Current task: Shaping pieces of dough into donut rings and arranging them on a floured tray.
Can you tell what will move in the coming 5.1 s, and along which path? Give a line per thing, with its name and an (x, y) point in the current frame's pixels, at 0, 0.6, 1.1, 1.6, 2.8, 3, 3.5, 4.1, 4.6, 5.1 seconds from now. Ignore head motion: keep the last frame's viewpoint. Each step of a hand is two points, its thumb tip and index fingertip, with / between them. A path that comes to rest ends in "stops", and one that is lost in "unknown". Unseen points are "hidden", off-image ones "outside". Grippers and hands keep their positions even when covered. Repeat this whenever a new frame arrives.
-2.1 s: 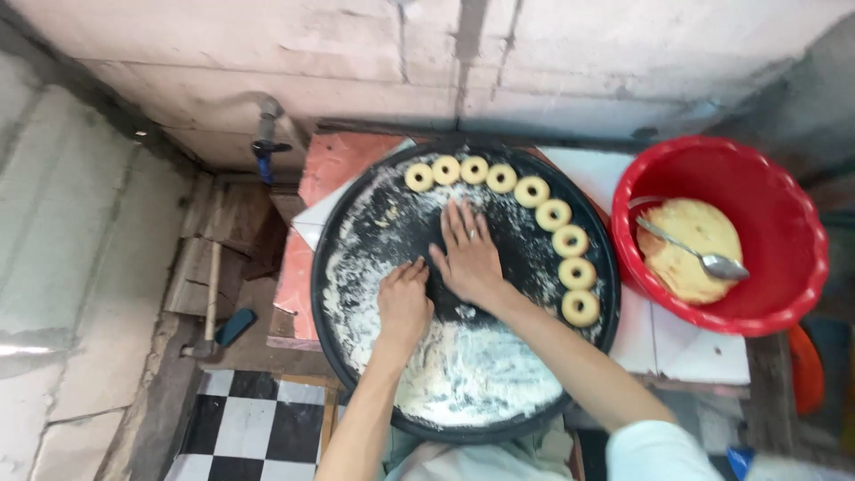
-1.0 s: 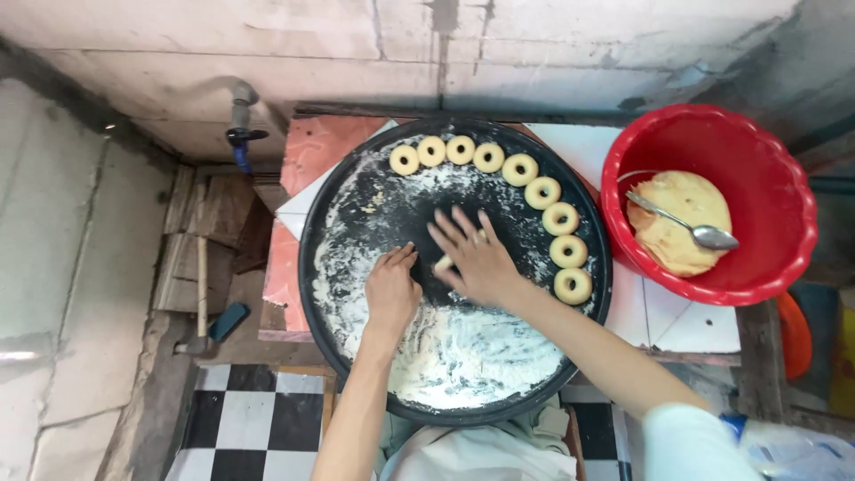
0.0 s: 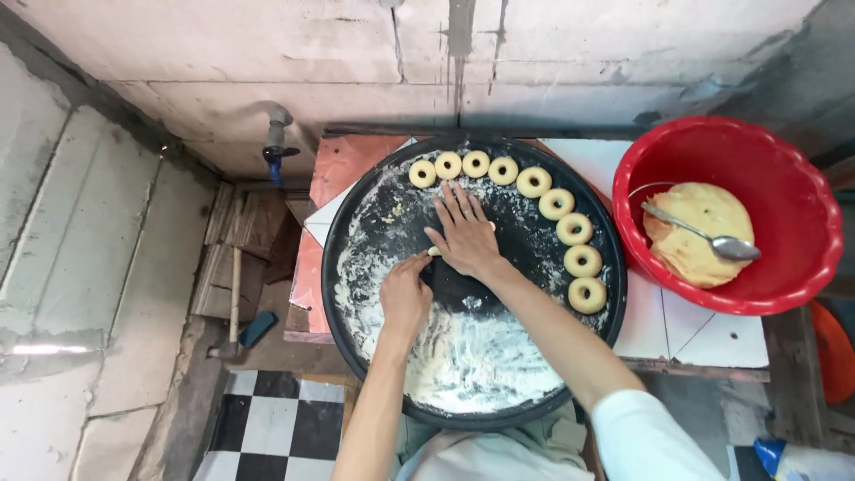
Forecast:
small piece of pale yellow dough: (461, 240) (476, 291) (485, 279) (478, 276) hidden hidden (496, 309) (462, 267) (453, 262) (467, 286)
left hand: (415, 280)/(433, 261) (415, 283)/(432, 268) (418, 278)/(432, 262) (419, 280)/(432, 265) (482, 281)/(480, 242) (476, 285)/(487, 252) (513, 316)/(500, 267) (453, 251)/(472, 251) (459, 252)/(472, 245) (411, 244)/(440, 279)
right hand: (427, 228)/(434, 195) (503, 288)/(503, 272) (482, 307)/(459, 287) (478, 289)/(478, 257) (475, 268)/(480, 220) (498, 258)/(504, 211) (528, 249)/(535, 196) (498, 255)/(487, 246) stops

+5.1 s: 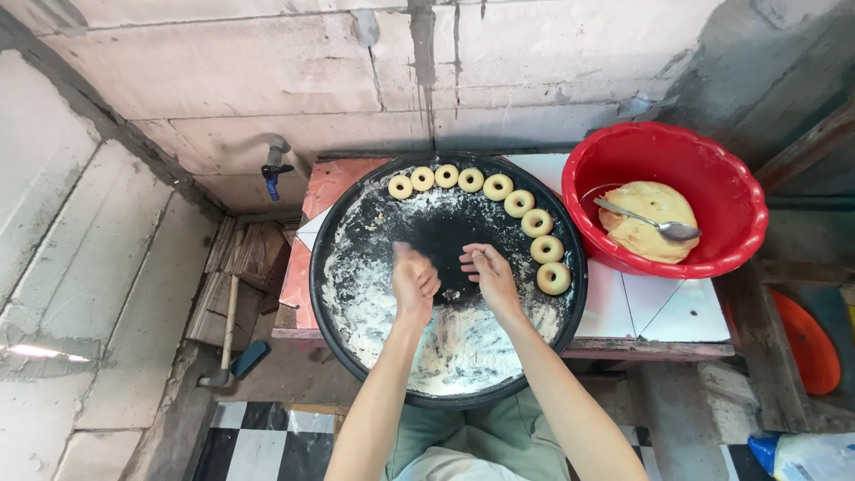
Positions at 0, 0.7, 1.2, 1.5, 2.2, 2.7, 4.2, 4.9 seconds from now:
small piece of pale yellow dough: (440, 269) (459, 293) (458, 307) (458, 316) (456, 319) (455, 321) hidden hidden
left hand: (392, 239)/(418, 269) (422, 257)/(448, 218) (420, 266)/(451, 213) (433, 283)/(453, 235) (411, 284)/(470, 279) (461, 320)/(470, 292) (405, 297)/(443, 257) (386, 288)/(430, 250)
right hand: (478, 255)/(465, 251) (484, 227)/(472, 202) (457, 254)/(474, 208) (459, 258)/(471, 206) (415, 317)/(418, 251) (488, 260)/(484, 233) (396, 366)/(385, 308) (395, 391)/(383, 321)

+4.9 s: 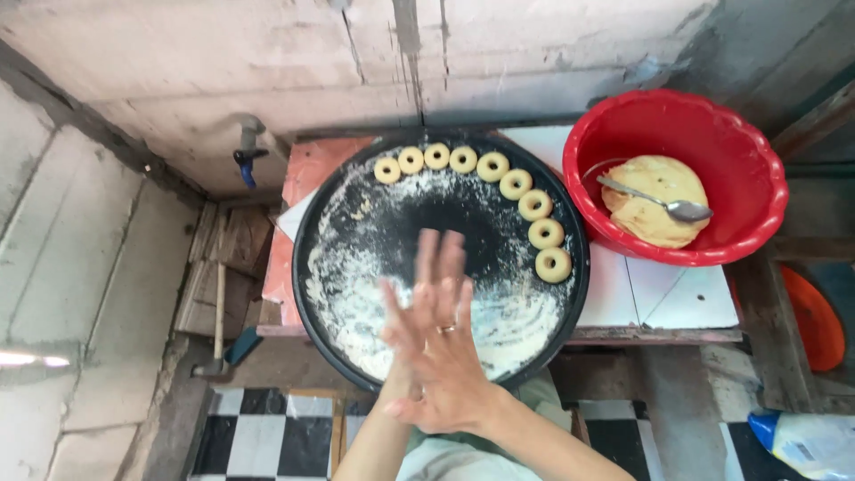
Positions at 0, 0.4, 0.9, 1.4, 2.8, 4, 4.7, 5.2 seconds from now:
left hand: (381, 280)/(429, 235) (378, 270)/(440, 237) (400, 289)/(455, 251) (414, 281)/(459, 240) (411, 282)/(472, 258) (349, 281)/(420, 232) (362, 276)/(414, 231) (413, 278)/(440, 241)
right hand: (391, 401)/(376, 324) (390, 379)/(386, 284) (396, 361)/(398, 284) (405, 360)/(413, 273) (413, 293)/(416, 244) (420, 312)/(433, 248) (421, 300)/(433, 236) (400, 342)/(395, 282)

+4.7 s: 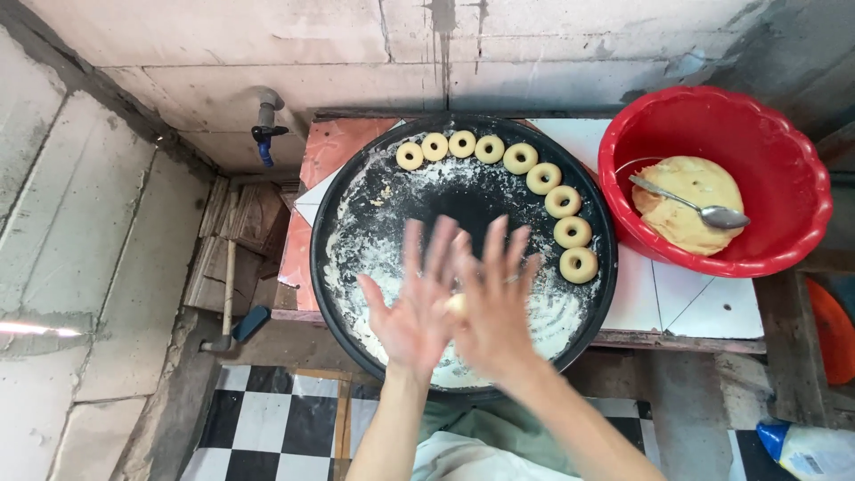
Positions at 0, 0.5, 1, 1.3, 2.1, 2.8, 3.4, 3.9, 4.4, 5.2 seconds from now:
small piece of pale yellow dough: (456, 305) hidden hidden hidden hidden hidden (427, 334) (452, 318) (485, 333) hidden
left hand: (371, 271)/(427, 227) (427, 277)/(454, 238) (410, 299)/(475, 271) (405, 300)/(478, 276) (392, 302)/(477, 268) (378, 284)/(447, 238) (366, 286)/(415, 239) (435, 317)/(430, 241) (510, 341)/(508, 279) (519, 320)/(517, 260)
right hand: (436, 302)/(450, 233) (412, 345)/(410, 282) (427, 319)/(434, 251) (412, 321)/(426, 255) (416, 307)/(431, 237) (421, 310)/(427, 251) (401, 360)/(398, 296) (529, 310)/(472, 244) (525, 277)/(487, 238) (527, 263)/(493, 238)

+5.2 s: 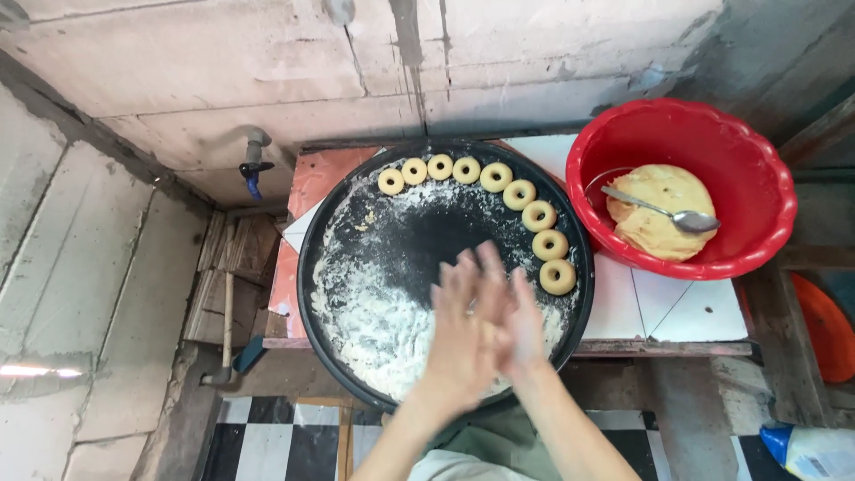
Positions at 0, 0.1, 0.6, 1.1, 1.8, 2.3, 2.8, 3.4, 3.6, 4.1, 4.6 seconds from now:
small piece of pale yellow dough: hidden hidden hidden hidden (443, 345) hidden hidden (428, 333) (433, 329) (447, 318) hidden
left hand: (501, 332)/(492, 274) (529, 368)/(538, 304) (502, 357)/(497, 299) (473, 337)/(463, 276) (354, 315)/(425, 260) (381, 296)/(440, 249) (389, 292)/(409, 242) (390, 294)/(424, 251) (393, 319)/(462, 259) (373, 295)/(444, 251) (390, 306)/(454, 278)
right hand: (507, 277)/(475, 256) (506, 279)/(482, 249) (491, 308)/(462, 284) (461, 330)/(451, 281) (413, 356)/(419, 275) (397, 375)/(383, 313) (400, 359)/(393, 297) (394, 362)/(401, 291) (393, 354)/(394, 286) (419, 318)/(422, 253) (410, 333)/(414, 270)

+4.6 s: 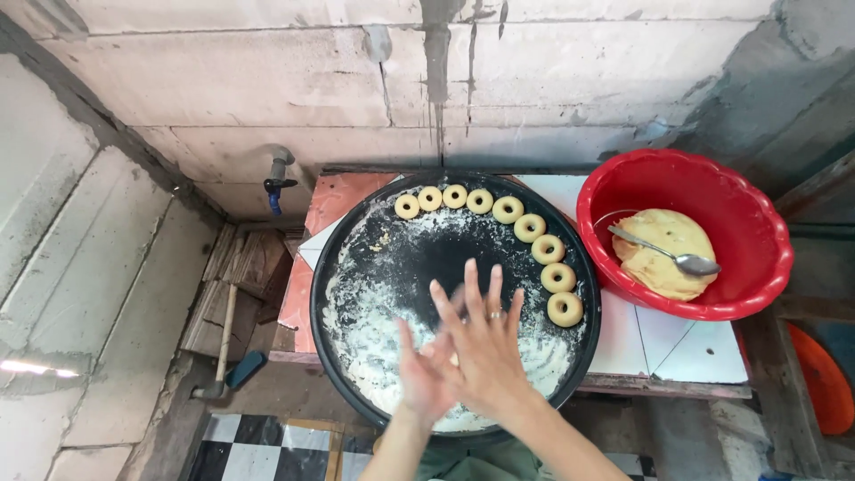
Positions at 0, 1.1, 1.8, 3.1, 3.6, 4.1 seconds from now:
small piece of pale yellow dough: hidden hidden hidden hidden (445, 364) (426, 364)
left hand: (401, 323)/(466, 301) (437, 339)/(484, 304) (413, 320)/(449, 282) (385, 321)/(456, 284) (365, 331)/(442, 291) (372, 314)/(426, 271)
right hand: (423, 350)/(431, 288) (418, 356)/(430, 292) (399, 391)/(398, 323) (420, 345)/(425, 294) (413, 374)/(426, 316) (401, 371)/(403, 315)

